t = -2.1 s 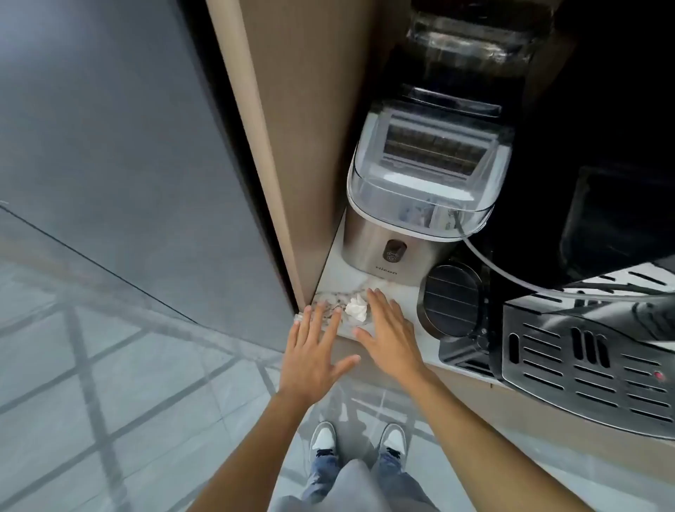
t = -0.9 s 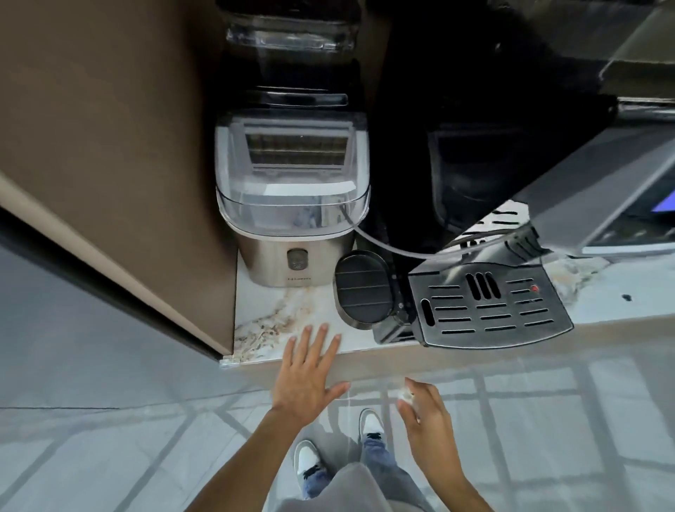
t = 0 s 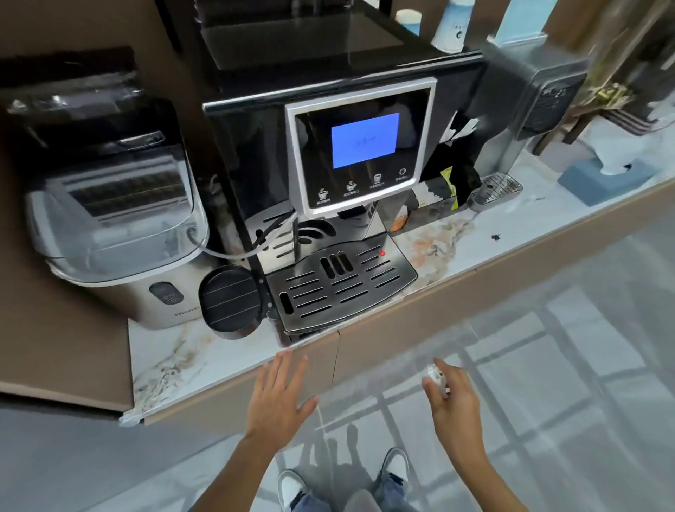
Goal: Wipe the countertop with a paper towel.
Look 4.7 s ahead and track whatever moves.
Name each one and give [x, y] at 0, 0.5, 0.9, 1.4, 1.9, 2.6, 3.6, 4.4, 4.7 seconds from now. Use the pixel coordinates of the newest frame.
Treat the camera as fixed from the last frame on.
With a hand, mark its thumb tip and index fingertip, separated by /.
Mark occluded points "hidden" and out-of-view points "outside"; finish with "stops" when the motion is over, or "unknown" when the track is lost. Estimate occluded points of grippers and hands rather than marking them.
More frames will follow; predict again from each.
crumpled white paper towel: [437, 378] [485, 366] [530, 344] [561, 313] [584, 261] [608, 228] [604, 179] [569, 110] [541, 99]
left hand: [316, 400]/[300, 369] [359, 379]/[340, 353] [407, 351]/[390, 317] [447, 322]/[434, 289] [488, 295]/[482, 272] [533, 272]/[533, 250] [551, 218]/[534, 206] [551, 218]/[529, 206] [554, 216]/[528, 208]
right hand: [428, 380]/[434, 361] [478, 366]/[481, 349] [524, 344]/[526, 329] [555, 313]/[557, 301] [577, 259]/[581, 252] [601, 228]/[606, 222] [599, 179]/[596, 173] [567, 114]/[563, 106] [539, 101]/[538, 97]

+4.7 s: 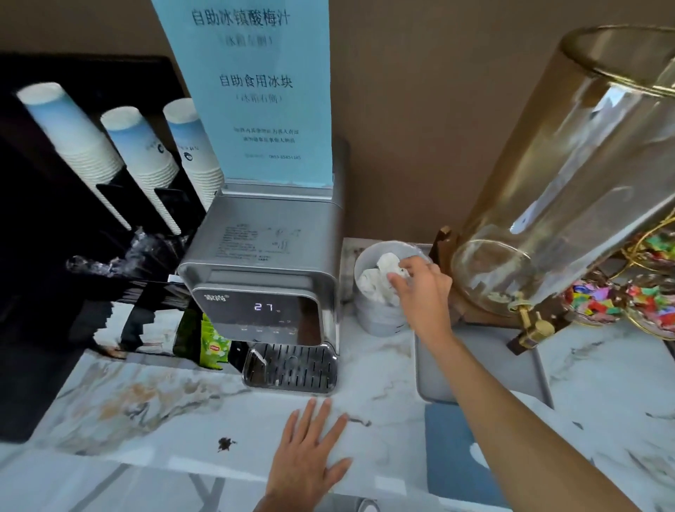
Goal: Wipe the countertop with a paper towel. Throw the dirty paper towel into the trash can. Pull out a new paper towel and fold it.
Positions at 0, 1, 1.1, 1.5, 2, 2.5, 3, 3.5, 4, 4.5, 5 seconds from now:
smooth white paper towel sheet: [536, 414] [536, 414] [536, 414] [536, 414] [511, 427] [481, 407] [387, 395] [355, 403] [364, 383] [364, 388] [350, 403]
left hand: [347, 466]/[338, 423] [345, 465]/[338, 422] [346, 462]/[340, 423] [365, 467]/[363, 425] [373, 466]/[366, 429] [372, 468]/[361, 436] [330, 475]/[321, 448] [320, 481]/[314, 448] [318, 486]/[313, 439] [320, 476]/[313, 439] [320, 486]/[318, 439]
right hand: [392, 277]/[401, 270] [396, 283]/[406, 269] [417, 300]/[427, 285] [529, 378]/[538, 368] [544, 413]/[541, 420] [499, 371]/[507, 391] [389, 350]/[401, 372] [369, 359]/[366, 339] [377, 351]/[356, 346] [374, 361]/[360, 350] [360, 351]/[392, 372]

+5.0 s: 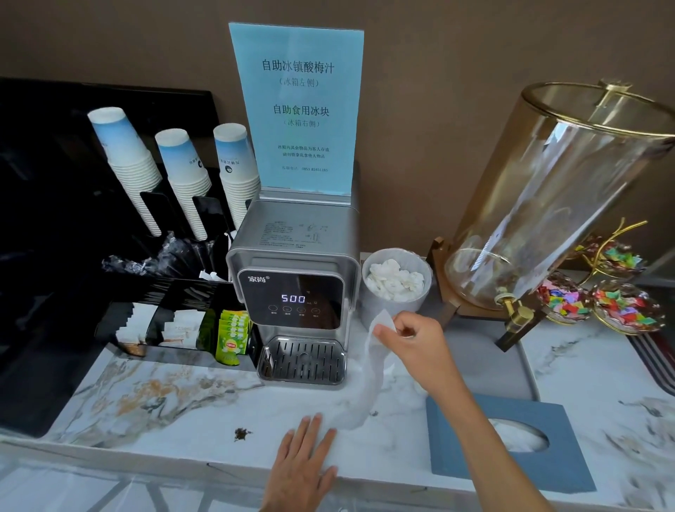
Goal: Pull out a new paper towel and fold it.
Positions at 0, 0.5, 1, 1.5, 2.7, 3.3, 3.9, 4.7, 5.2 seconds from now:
smooth white paper towel sheet: [369, 372] [352, 353] [346, 364] [317, 389] [211, 432] [225, 443] [222, 446] [210, 444] [211, 446]
left hand: [333, 472]/[329, 429] [333, 430]/[324, 388] [317, 376]/[300, 349] [276, 378]/[274, 362] [208, 433]/[193, 446] [216, 479]/[217, 487] [202, 497]/[215, 494] [205, 470]/[213, 448] [198, 485]/[226, 450]
right hand: [376, 329]/[405, 343] [376, 330]/[406, 345] [379, 344]/[415, 367] [371, 357]/[382, 346] [305, 390]/[303, 395] [277, 393]/[278, 397] [242, 398]/[243, 393] [240, 454]/[224, 422] [244, 456]/[227, 424]

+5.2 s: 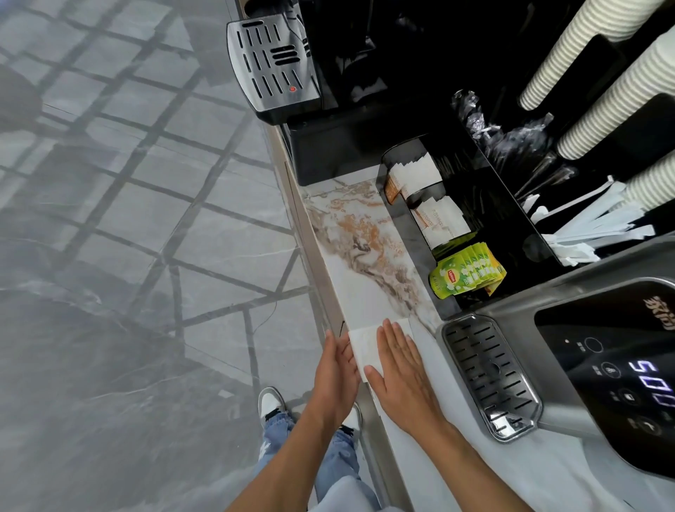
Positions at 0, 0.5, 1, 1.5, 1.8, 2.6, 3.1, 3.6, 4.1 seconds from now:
smooth white paper towel sheet: [371, 347] [370, 347] [359, 348] [347, 350] [346, 350] [339, 346] [338, 347] [349, 351] [349, 356]
left hand: [330, 333]/[362, 335] [333, 335]/[365, 340] [323, 336]/[364, 340] [323, 339]/[360, 343] [323, 340]/[360, 342] [319, 343]/[351, 350] [319, 343]/[350, 354] [330, 347]/[351, 352] [330, 351]/[349, 346]
right hand: [370, 364]/[384, 326] [368, 364]/[381, 325] [350, 367]/[364, 327] [337, 370]/[344, 335] [336, 372]/[340, 338] [329, 383]/[324, 348] [323, 391]/[317, 350] [325, 391]/[319, 352] [378, 353]/[383, 322]

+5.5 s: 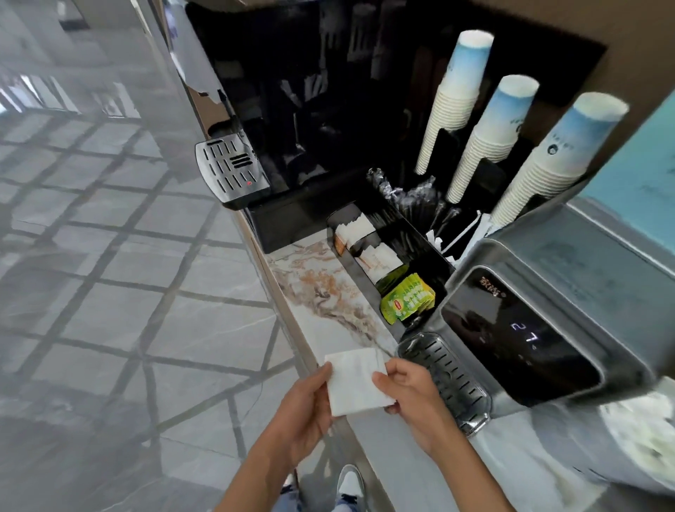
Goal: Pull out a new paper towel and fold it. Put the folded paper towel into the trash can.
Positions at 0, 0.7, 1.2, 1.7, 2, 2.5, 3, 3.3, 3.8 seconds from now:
smooth white paper towel sheet: [356, 381] [454, 413] outside outside outside outside [653, 436] [644, 429] [666, 442]
left hand: [335, 367]/[355, 367] [422, 395]/[431, 396] [492, 465]/[513, 476] outside outside [624, 468]/[632, 490] [624, 457]/[635, 480] [623, 449]/[636, 473] [642, 452]/[655, 475]
right hand: [371, 378]/[378, 385] [472, 430]/[466, 428] outside outside outside outside outside outside outside

